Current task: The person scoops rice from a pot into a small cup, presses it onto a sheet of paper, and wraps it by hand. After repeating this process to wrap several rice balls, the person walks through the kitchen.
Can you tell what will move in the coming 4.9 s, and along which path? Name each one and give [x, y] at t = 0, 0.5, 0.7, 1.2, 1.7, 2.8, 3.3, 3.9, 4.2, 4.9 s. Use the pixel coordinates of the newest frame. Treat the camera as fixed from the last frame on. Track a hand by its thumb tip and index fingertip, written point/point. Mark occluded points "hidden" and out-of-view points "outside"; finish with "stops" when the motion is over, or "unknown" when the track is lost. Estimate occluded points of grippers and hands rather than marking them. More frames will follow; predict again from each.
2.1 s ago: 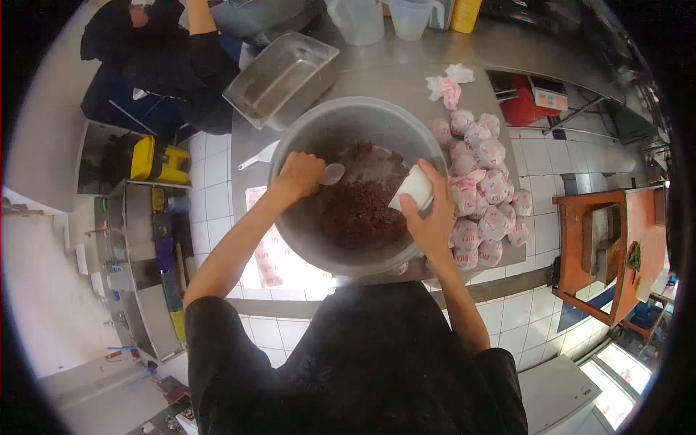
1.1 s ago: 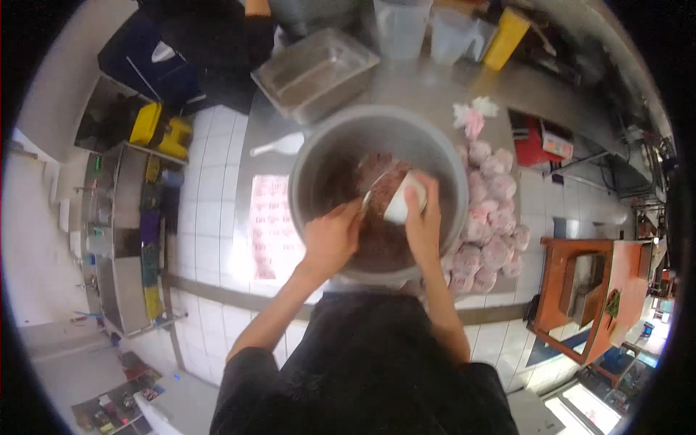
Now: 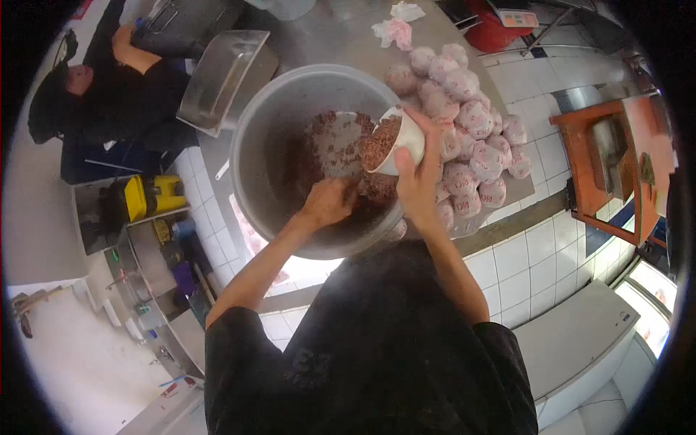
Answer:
small white cup: [398, 142] [369, 142] [365, 140] [371, 135] [371, 140] [391, 145] [385, 141] [355, 110] [290, 201] [312, 216]
white plastic rice paddle: [359, 189] [337, 174] [335, 151] [334, 158] [328, 154] [323, 143] [331, 154] [336, 153] stops
molded portion of red rice: [380, 142] [308, 165] [315, 161] [333, 152] [333, 156] [367, 157] [362, 155] [219, 199] [209, 254] hidden
left hand: [354, 192]/[354, 187] [314, 203]/[302, 179] [310, 211]/[297, 177] [288, 181]/[307, 207] [278, 168]/[294, 189] [282, 159]/[292, 179] [289, 169]/[298, 190] [206, 227]/[222, 185] [200, 269]/[205, 240] [279, 218]/[280, 216]
right hand: [392, 145]/[411, 110] [318, 147]/[328, 134] [320, 140]/[322, 131] [352, 120]/[328, 119] [351, 119]/[337, 128] [389, 120]/[366, 121] [388, 123]/[363, 122] [268, 207]/[269, 167] [308, 224]/[311, 211] [311, 267]/[302, 248]

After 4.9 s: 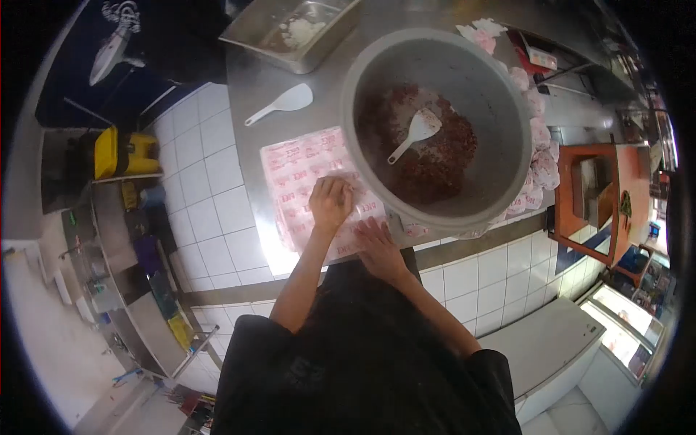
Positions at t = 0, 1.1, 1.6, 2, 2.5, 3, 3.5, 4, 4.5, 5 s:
small white cup: [336, 195] [398, 127] [416, 93] stops
pink printed wrapping sheet: [321, 190] [321, 190] [327, 203] [330, 216] [328, 219] [330, 239] [340, 228] [336, 235] [331, 218] [330, 218]
molded portion of red rice: hidden hidden [332, 204] [331, 226] [325, 236] [330, 232] [335, 229] [329, 237] [334, 221] [334, 225]
left hand: [346, 182]/[346, 180] [450, 178]/[435, 129] [330, 246]/[331, 240] [326, 271]/[327, 266] [320, 267]/[318, 263] [328, 239]/[329, 229] [318, 217]/[317, 207] [309, 251]/[309, 234] [324, 216]/[325, 203] [315, 222]/[315, 222]
right hand: [363, 247]/[358, 223] [376, 240]/[369, 233] [378, 252]/[381, 239] [359, 234]/[368, 232] [345, 201]/[344, 185] [338, 241]/[336, 232] [355, 212]/[357, 207] [354, 247]/[351, 236] [351, 203]/[359, 204] [343, 224]/[350, 218]

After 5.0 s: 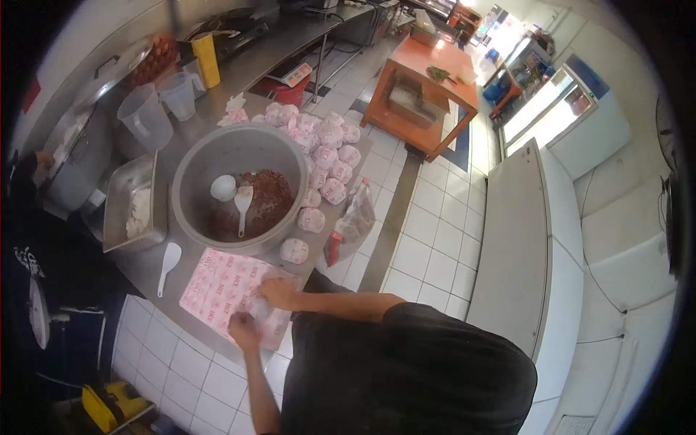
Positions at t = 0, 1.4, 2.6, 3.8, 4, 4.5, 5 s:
small white cup: [224, 188] [224, 188] [222, 186] [264, 164] [261, 154] [262, 146] [267, 135]
white plastic rice paddle: [242, 204] [242, 204] [242, 204] [204, 204] [222, 201] [272, 191] [262, 176]
pink printed wrapping sheet: [258, 308] [322, 180] hidden hidden hidden hidden hidden
molded portion of red rice: [258, 306] [320, 179] hidden hidden hidden hidden hidden
left hand: [246, 314]/[246, 315] [252, 326]/[233, 315] [226, 190]/[222, 195] [214, 210]/[208, 211] [234, 193]/[231, 198] [266, 201]/[263, 204] [265, 179]/[262, 184]
right hand: [262, 300]/[262, 293] [318, 155]/[308, 153] [291, 82]/[289, 83] [270, 168]/[249, 148] [258, 164]/[254, 136] [257, 149]/[262, 126] [264, 135]/[270, 117]

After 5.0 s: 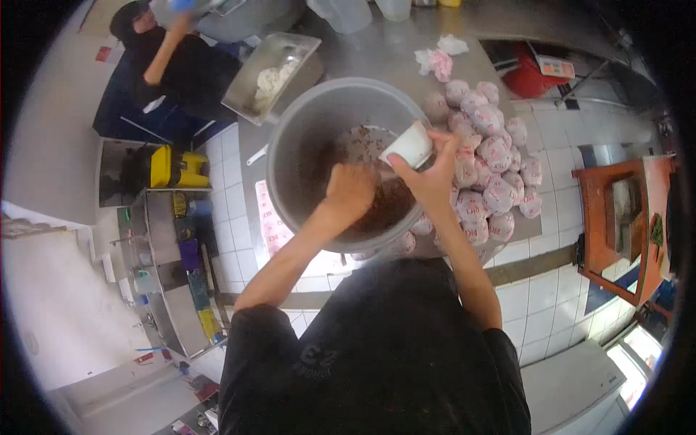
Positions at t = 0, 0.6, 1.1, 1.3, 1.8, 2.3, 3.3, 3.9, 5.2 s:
small white cup: [409, 147] [406, 147] [399, 148] [401, 150] [440, 123] [449, 127] [465, 137] [445, 137] [381, 151]
white plastic rice paddle: [381, 174] [389, 193] [322, 197] [372, 184] [387, 184] [373, 137] [392, 141] [392, 158] [352, 185]
left hand: [375, 184]/[371, 183] [373, 195]/[372, 189] [324, 194]/[315, 193] [359, 191]/[353, 189] [369, 190]/[379, 183] [361, 162]/[364, 149] [379, 156]/[378, 149] [373, 170]/[379, 161] [343, 192]/[345, 195]
right hand: [389, 157]/[428, 131] [389, 150]/[427, 127] [383, 153]/[416, 124] [387, 157]/[419, 124] [462, 113]/[456, 102] [474, 119]/[459, 109] [489, 134]/[482, 120] [445, 135]/[464, 122] [377, 149]/[395, 112]

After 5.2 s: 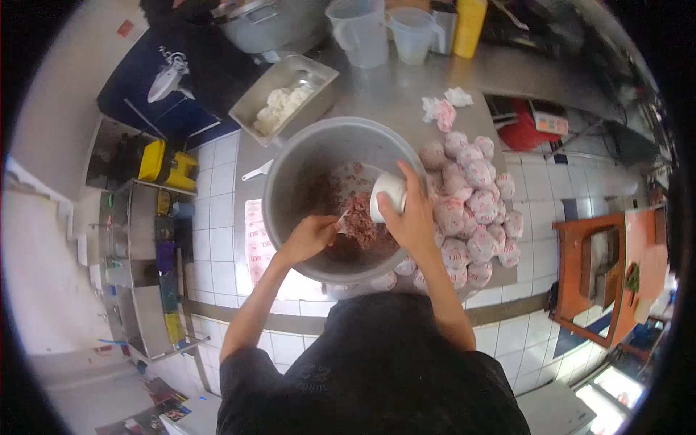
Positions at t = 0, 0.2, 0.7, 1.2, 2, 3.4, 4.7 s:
small white cup: [388, 198] [365, 200] [396, 193] [412, 206] [393, 191] [391, 200] [263, 251]
white plastic rice paddle: [348, 221] [333, 207] [329, 193] [383, 218] [376, 200] [351, 184] [371, 220]
molded portion of red rice: [360, 217] [335, 197] [374, 204] [395, 209] [369, 189] [381, 207] [233, 257]
left hand: [339, 227]/[340, 229] [318, 223]/[319, 212] [303, 212]/[302, 208] [368, 232]/[362, 229] [337, 246]/[337, 217] [316, 200]/[321, 217] [207, 275]/[215, 252]
right hand: [381, 193]/[403, 161] [349, 196]/[367, 170] [399, 186]/[388, 176] [419, 207]/[423, 187] [374, 176]/[375, 176] [403, 179]/[385, 179] [258, 292]/[262, 284]

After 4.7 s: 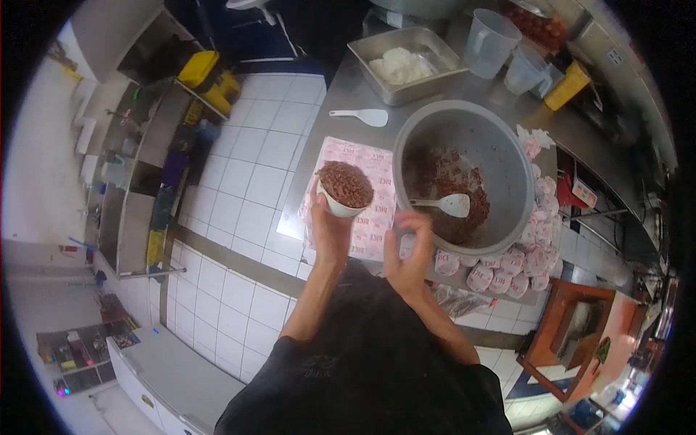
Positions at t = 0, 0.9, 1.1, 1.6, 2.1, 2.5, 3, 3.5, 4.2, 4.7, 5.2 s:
small white cup: [344, 194] [358, 206] [358, 209] [385, 167] [447, 194] stops
pink printed wrapping sheet: [357, 201] [357, 201] [350, 211] [355, 217] [355, 217] [355, 217] [347, 212] [342, 207] [346, 207] [345, 212] [355, 220]
molded portion of red rice: [346, 184] hidden hidden hidden [354, 206] [354, 206] [354, 206] [354, 206] [352, 205] [351, 205] [353, 215]
left hand: [324, 191]/[332, 169] [369, 198]/[370, 191] [360, 216]/[370, 199] [410, 190]/[384, 151] [477, 246]/[477, 230] [349, 265]/[350, 248] [345, 249]/[345, 244] [347, 240]/[349, 235] [342, 248]/[342, 242] [340, 253]/[342, 250] [333, 235]/[332, 233]
right hand: [386, 232]/[394, 225] [363, 258]/[364, 243] [364, 259]/[364, 245] [378, 263]/[377, 255] [415, 280]/[414, 274] [376, 265]/[372, 253] [375, 243]/[376, 240] [366, 243]/[370, 239] [343, 267]/[347, 258] [379, 228]/[381, 230] [380, 220]/[386, 206]

